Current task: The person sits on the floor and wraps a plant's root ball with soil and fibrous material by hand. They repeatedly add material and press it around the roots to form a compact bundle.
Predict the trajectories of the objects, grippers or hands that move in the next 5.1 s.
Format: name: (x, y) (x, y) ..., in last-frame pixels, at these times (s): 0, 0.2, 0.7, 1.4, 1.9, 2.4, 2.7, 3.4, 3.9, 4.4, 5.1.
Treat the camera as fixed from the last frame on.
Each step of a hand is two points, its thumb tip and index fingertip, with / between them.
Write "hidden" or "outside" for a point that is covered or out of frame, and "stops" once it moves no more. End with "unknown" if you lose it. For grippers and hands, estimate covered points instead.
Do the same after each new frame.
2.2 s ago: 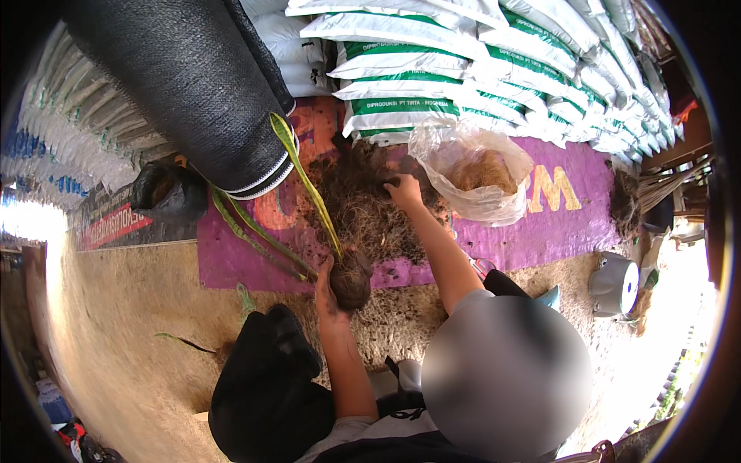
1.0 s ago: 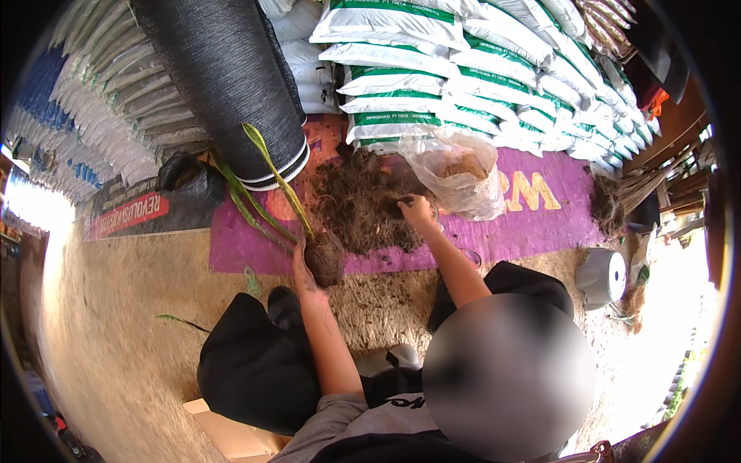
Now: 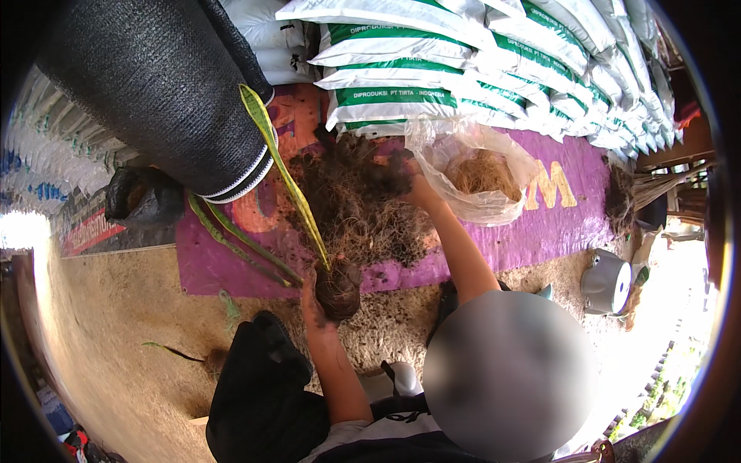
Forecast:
snake plant with soil root ball: (337, 286) (341, 284) (338, 287) (335, 287) (342, 289) (354, 297) (376, 303) (389, 321) (386, 317) (375, 316) (386, 318)
left hand: (304, 269)/(327, 257) (309, 268)/(331, 255) (312, 272)/(328, 259) (308, 270)/(324, 258) (313, 270)/(334, 259) (312, 286)/(337, 267) (330, 293)/(358, 267) (346, 308)/(373, 277) (354, 288)/(374, 265) (349, 295)/(367, 271) (355, 291)/(367, 279)
right hand: (396, 195)/(401, 172) (387, 178)/(400, 154) (364, 184)/(376, 161) (369, 201)/(371, 179) (382, 173)/(387, 159) (422, 182)/(403, 177) (375, 325)/(384, 283) (407, 337)/(417, 302) (400, 339)/(412, 306) (379, 341)/(389, 309) (383, 345)/(400, 311)

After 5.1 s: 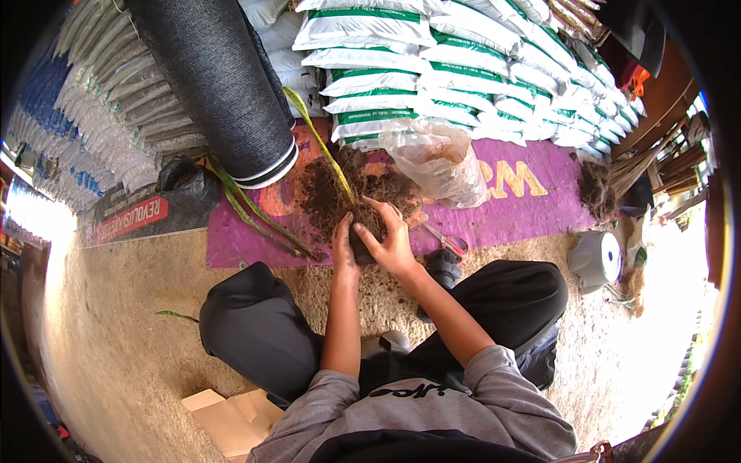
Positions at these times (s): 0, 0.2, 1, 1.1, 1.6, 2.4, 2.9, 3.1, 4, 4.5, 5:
left hand: (344, 214)/(353, 212) (344, 213)/(355, 209) (342, 220)/(361, 207) (337, 219)/(357, 207) (355, 220)/(362, 210) (346, 215)/(362, 211) (339, 212)/(343, 201) (333, 210)/(353, 200) (336, 215)/(357, 206) (320, 214)/(349, 201) (323, 215)/(347, 197)
right hand: (360, 228)/(368, 199) (365, 220)/(375, 194) (365, 226)/(359, 200) (367, 219)/(362, 195) (377, 207)/(372, 190) (375, 222)/(371, 208) (378, 207)/(385, 192) (365, 218)/(373, 199) (367, 232)/(358, 214) (351, 239)/(363, 197) (352, 234)/(370, 195)

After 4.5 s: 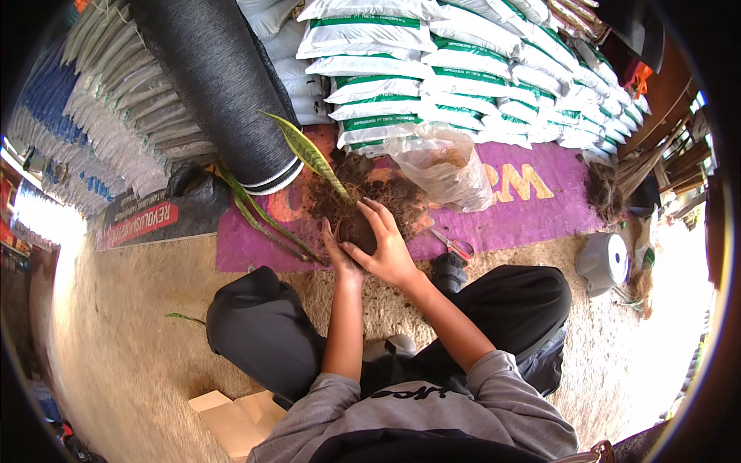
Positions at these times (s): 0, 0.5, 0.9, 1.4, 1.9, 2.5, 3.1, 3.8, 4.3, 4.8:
snake plant with soil root ball: (354, 228) (365, 223) (356, 227) (355, 231) (371, 222) (366, 222) (377, 216) (362, 234) (376, 215) (368, 223)
left hand: (323, 220)/(351, 207) (325, 221)/(349, 203) (327, 223)/(351, 205) (328, 222)/(352, 209) (335, 218)/(359, 206) (328, 221)/(350, 210) (336, 218)/(350, 207) (339, 229)/(364, 213) (344, 220)/(364, 206) (343, 216)/(365, 203)
right hand: (352, 244)/(363, 203) (353, 239)/(370, 201) (349, 247)/(365, 200) (347, 246)/(360, 209) (360, 232)/(375, 202) (363, 225)/(377, 199) (371, 220)/(383, 196) (359, 249)/(364, 213) (371, 218)/(387, 191) (366, 229)/(376, 196)

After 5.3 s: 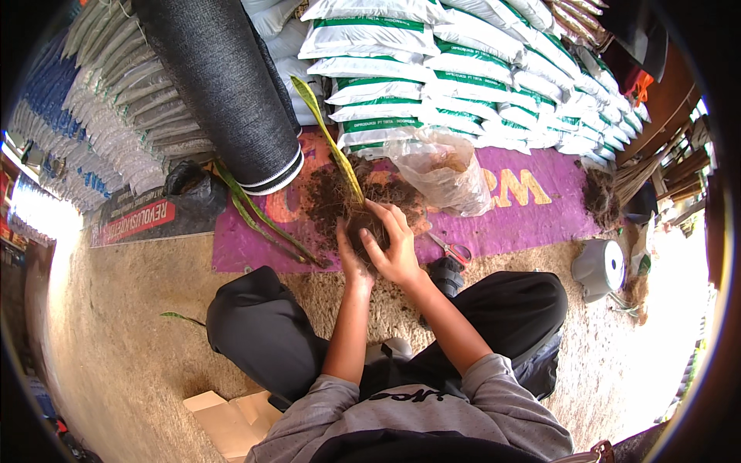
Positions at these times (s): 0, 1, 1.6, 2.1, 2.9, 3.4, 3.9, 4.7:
snake plant with soil root ball: (365, 228) (378, 230) (357, 228) (350, 236) (351, 234) (352, 237) stops
left hand: (338, 222)/(363, 212) (355, 222)/(367, 205) (333, 220)/(354, 203) (331, 222)/(340, 213) (355, 227)/(353, 217) (342, 223)/(345, 215) (331, 221)/(346, 211) (328, 225)/(344, 221)
right hand: (365, 234)/(372, 204) (385, 224)/(388, 198) (360, 221)/(366, 187) (350, 202)/(365, 158) (353, 184)/(339, 177) (358, 211)/(358, 196) (362, 220)/(357, 201) (354, 237)/(352, 219)

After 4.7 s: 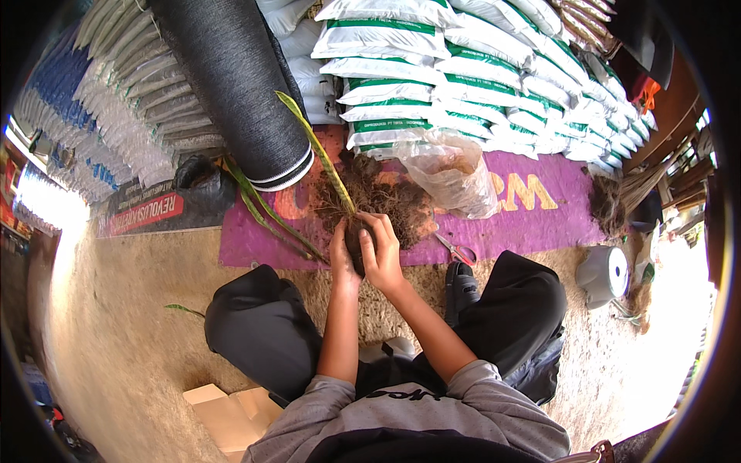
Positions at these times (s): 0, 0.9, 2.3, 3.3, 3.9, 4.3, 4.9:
snake plant with soil root ball: (357, 236) (359, 231) (359, 235) (362, 230) (361, 223) (371, 227) (369, 231)
left hand: (338, 222)/(353, 218) (338, 219)/(359, 208) (341, 223)/(361, 214) (334, 221)/(361, 210) (334, 219)/(354, 209) (347, 218)/(369, 211) (341, 223)/(362, 218)
right hand: (363, 233)/(362, 215) (358, 231)/(365, 206) (353, 244)/(362, 211) (353, 240)/(368, 208) (351, 233)/(371, 203) (367, 230)/(383, 203) (359, 238)/(368, 212)

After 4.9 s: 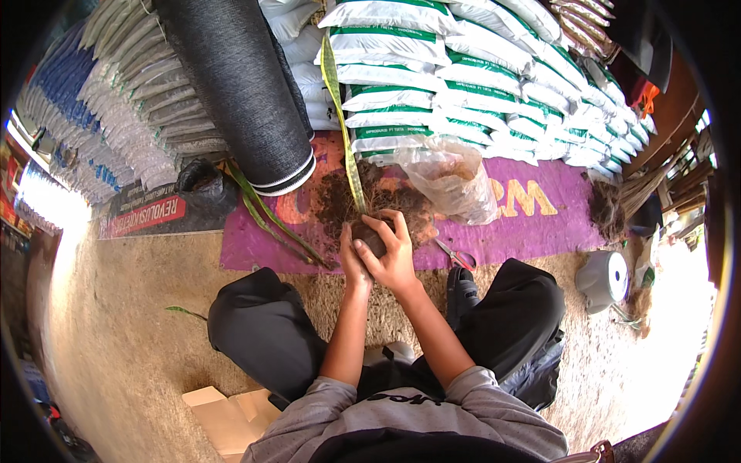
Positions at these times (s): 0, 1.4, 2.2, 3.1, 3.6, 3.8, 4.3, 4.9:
left hand: (341, 227)/(362, 222) (338, 225)/(366, 214) (335, 219)/(353, 208) (340, 230)/(359, 225) (337, 223)/(355, 207) (336, 224)/(361, 210) (340, 221)/(362, 211) (340, 223)/(362, 217)
right hand: (358, 242)/(367, 216) (357, 243)/(377, 212) (360, 237)/(383, 203) (353, 247)/(358, 226) (367, 236)/(383, 205) (367, 236)/(375, 208) (373, 227)/(375, 211) (390, 219)/(399, 187)

